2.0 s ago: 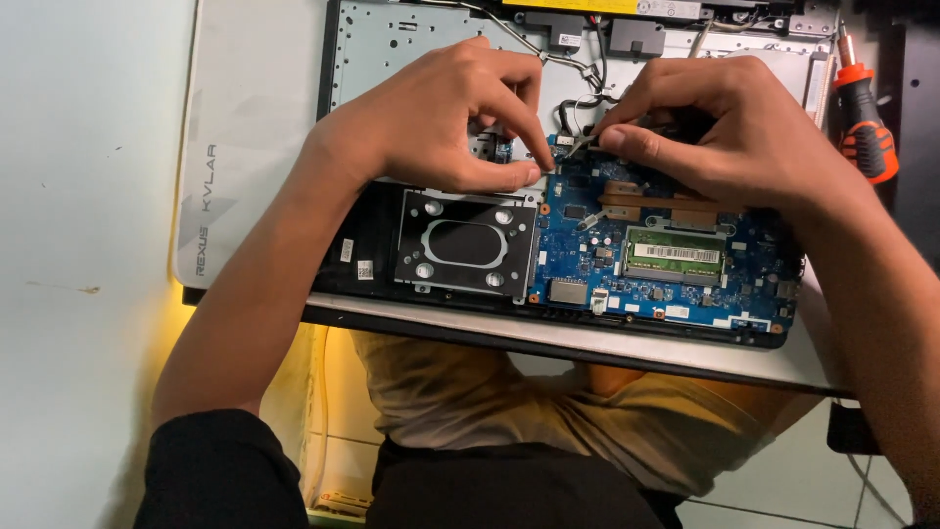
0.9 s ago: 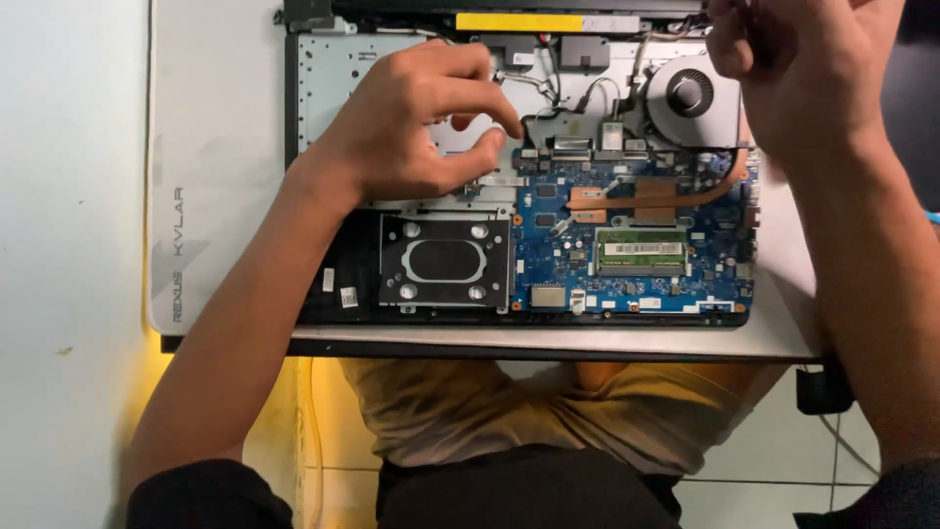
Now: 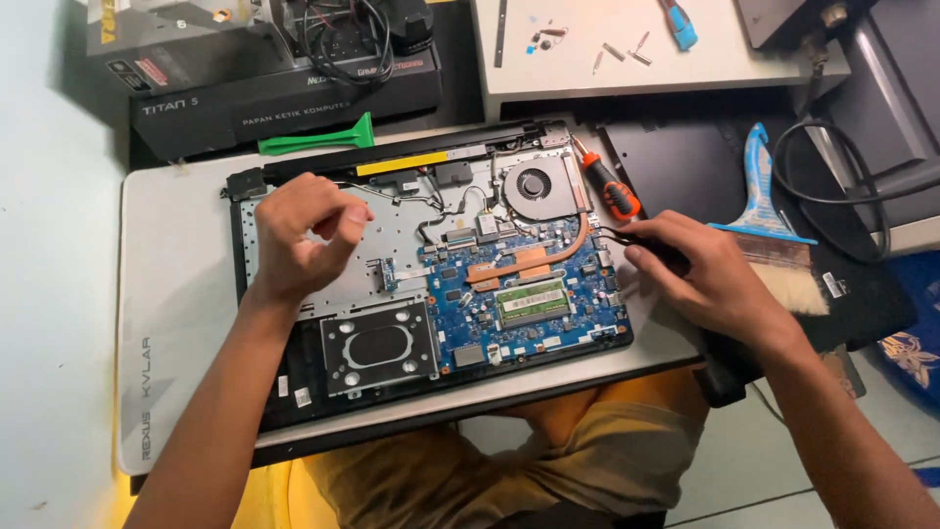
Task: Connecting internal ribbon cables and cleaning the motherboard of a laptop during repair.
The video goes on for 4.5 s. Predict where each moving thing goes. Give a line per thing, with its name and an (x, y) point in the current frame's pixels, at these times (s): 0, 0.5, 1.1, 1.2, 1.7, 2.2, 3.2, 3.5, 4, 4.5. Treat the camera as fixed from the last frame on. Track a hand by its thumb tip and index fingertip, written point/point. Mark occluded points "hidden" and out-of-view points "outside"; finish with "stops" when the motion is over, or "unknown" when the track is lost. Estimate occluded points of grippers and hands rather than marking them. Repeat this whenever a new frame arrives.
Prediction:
black curved tweezers: (649, 247) (658, 250) (637, 259) (635, 258) (628, 276) (631, 286) stops
opened laptop: (429, 267) (429, 267) (429, 267) (429, 267) (429, 267) (438, 259) (435, 262) (438, 259) (443, 254) (429, 258)
orange and black screwdriver: (607, 182) (607, 182) (607, 182) (607, 182) (607, 182) (611, 182) (621, 199) (608, 189) (604, 187) (804, 222)
left hand: (357, 203)/(364, 229) (257, 161)/(294, 181) (153, 177)/(222, 174) (150, 179)/(226, 176) (229, 151)/(243, 166) (253, 131)/(245, 168) (348, 177)/(351, 149) (388, 174)/(386, 132) (421, 158)/(408, 125) (687, 410)/(722, 405)
right hand: (632, 254)/(623, 236) (644, 258)/(642, 234) (634, 261)/(624, 216) (634, 263)/(624, 215) (628, 256)/(621, 221) (607, 207)/(614, 162) (598, 201)/(621, 194) (589, 190)/(602, 179) (594, 189)/(603, 174) (744, 229)/(789, 212)

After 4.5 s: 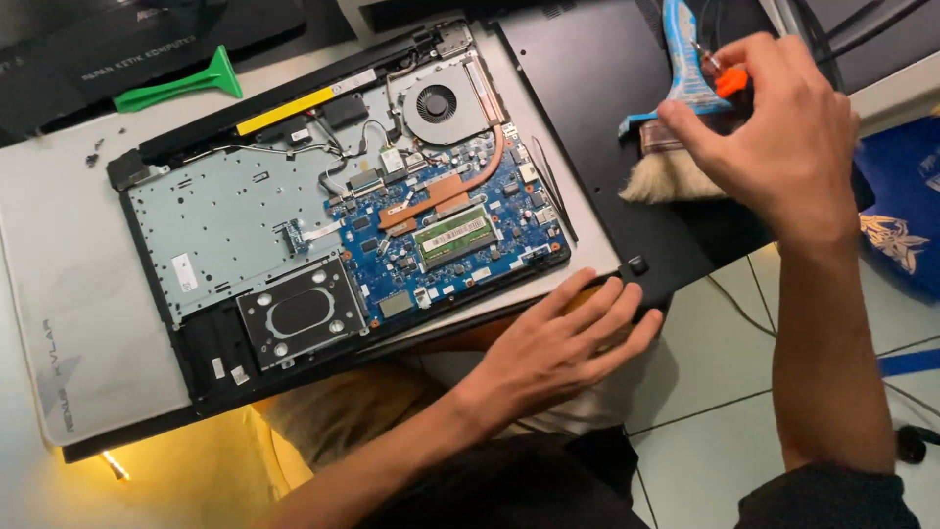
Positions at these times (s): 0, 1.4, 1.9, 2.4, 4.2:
orange and black screwdriver: (740, 85) (743, 277) (401, 225) (625, 135) (723, 87)
blue-handled paintbrush: (681, 110) (706, 307) (353, 207) (560, 136) (667, 111)
left hand: (617, 324)/(652, 313) (380, 387)/(382, 357) (274, 392)/(250, 357) (289, 377)/(289, 368) (356, 333)/(303, 287)
right hand: (672, 109)/(721, 77) (705, 316)/(686, 293) (349, 236)/(358, 191) (563, 126)/(585, 89) (677, 98)/(687, 116)

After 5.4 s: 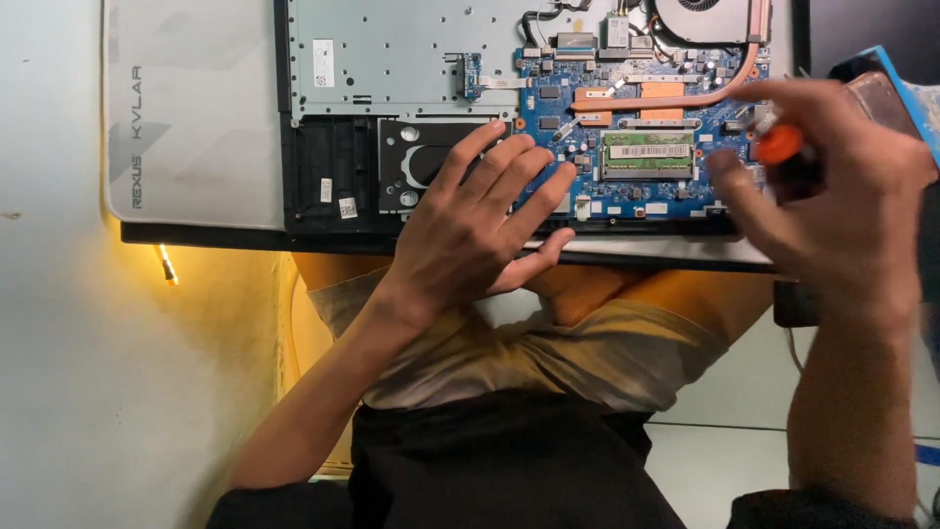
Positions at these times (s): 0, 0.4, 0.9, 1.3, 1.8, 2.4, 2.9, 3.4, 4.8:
black curved tweezers: (804, 174) (804, 174) (804, 174) (804, 174) (795, 168) (840, 220) (645, 297) (635, 308) (640, 264)
orange and black screwdriver: (784, 148) outside (475, 167) (421, 67) (407, 62) (387, 68) (371, 73) stops
left hand: (574, 229)/(569, 168) (587, 235)/(586, 204) (508, 156)/(517, 156) (422, 91)/(424, 46) (425, 50)/(439, 21) (452, 55)/(440, 12) (582, 184)/(589, 184) (551, 182)/(573, 204) (556, 189)/(570, 199)
right hand: (715, 152)/(733, 92) outside (730, 167)/(760, 149) (791, 174)/(814, 168) (804, 145)/(799, 182) (846, 180)/(845, 204) (620, 239)/(622, 219) (607, 240)/(608, 230) (616, 232)/(606, 228)

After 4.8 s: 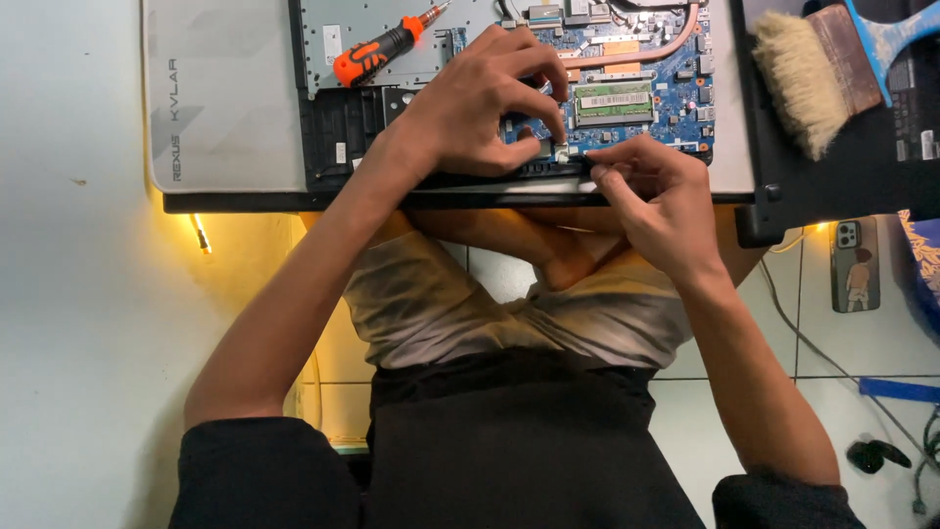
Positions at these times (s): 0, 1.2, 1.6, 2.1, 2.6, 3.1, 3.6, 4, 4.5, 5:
black curved tweezers: (609, 165) (563, 105) (580, 102) (568, 109) (562, 109) (561, 109) (552, 102) (544, 101) (533, 101) (545, 104)
left hand: (542, 137)/(555, 144) (534, 140)/(557, 126) (529, 145)/(554, 128) (531, 147)/(553, 129) (534, 147)/(550, 129) (536, 152)/(552, 140) (532, 152)/(558, 127) (534, 154)/(549, 131) (532, 155)/(544, 133) (537, 164)/(547, 144)

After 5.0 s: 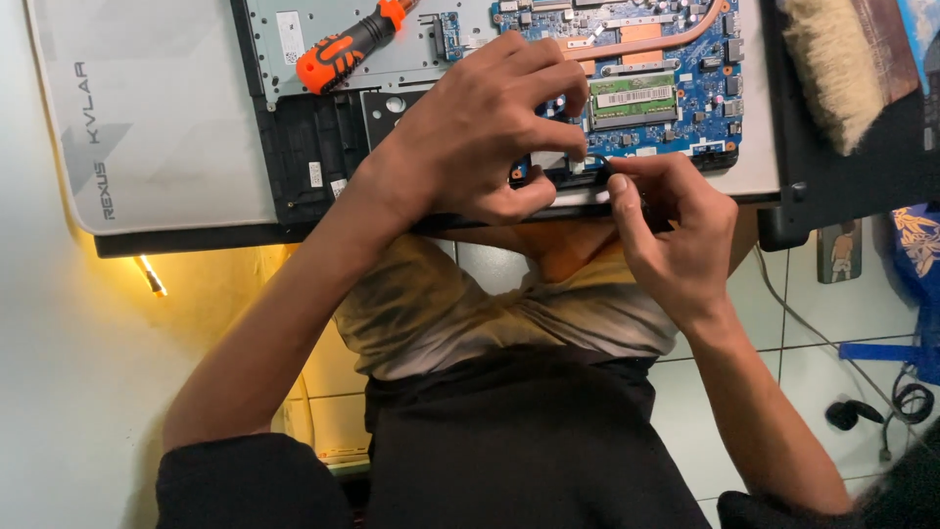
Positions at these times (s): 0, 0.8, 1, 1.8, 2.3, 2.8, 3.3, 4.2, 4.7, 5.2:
black curved tweezers: (632, 181) (629, 201) (627, 201) (618, 204) (639, 205) (638, 203) (643, 200) (649, 186) (667, 151) (662, 131)
left hand: (550, 178)/(561, 155) (546, 163)/(566, 135) (546, 163)/(567, 132) (543, 186)/(558, 162) (542, 186)/(545, 162) (541, 188)/(548, 165) (540, 189)/(547, 168) (565, 182)/(565, 151) (551, 176)/(569, 145) (543, 176)/(569, 143)
right hand: (612, 183)/(614, 172) (605, 184)/(608, 167) (605, 185)/(607, 166) (600, 189)/(607, 176) (612, 190)/(613, 170) (611, 189)/(613, 163) (616, 191)/(619, 170) (626, 182)/(633, 144) (639, 154)/(617, 151) (630, 142)/(611, 151)

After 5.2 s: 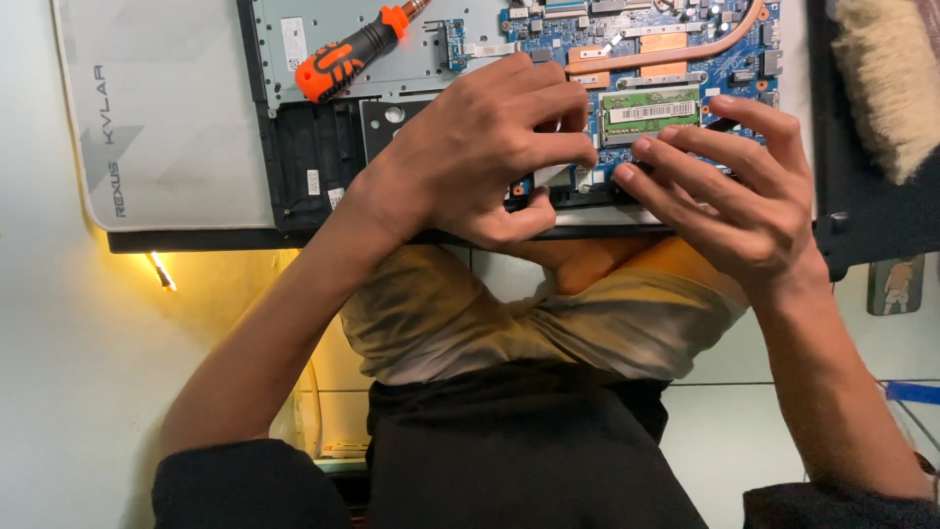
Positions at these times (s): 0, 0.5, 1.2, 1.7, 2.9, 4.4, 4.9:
black curved tweezers: (679, 150) (675, 160) (670, 166) (679, 169) (675, 189) (659, 198) (662, 201)
left hand: (546, 192)/(575, 159) (551, 191)/(575, 159) (550, 189)/(577, 160) (585, 189)/(588, 175) (572, 189)/(598, 145) (576, 186)/(570, 156) (579, 186)/(572, 154)
right hand: (644, 160)/(621, 169) (639, 167)/(625, 167) (639, 172)/(629, 164) (639, 169)/(632, 167) (643, 180)/(628, 179) (627, 204)/(629, 179) (630, 207)/(631, 179)

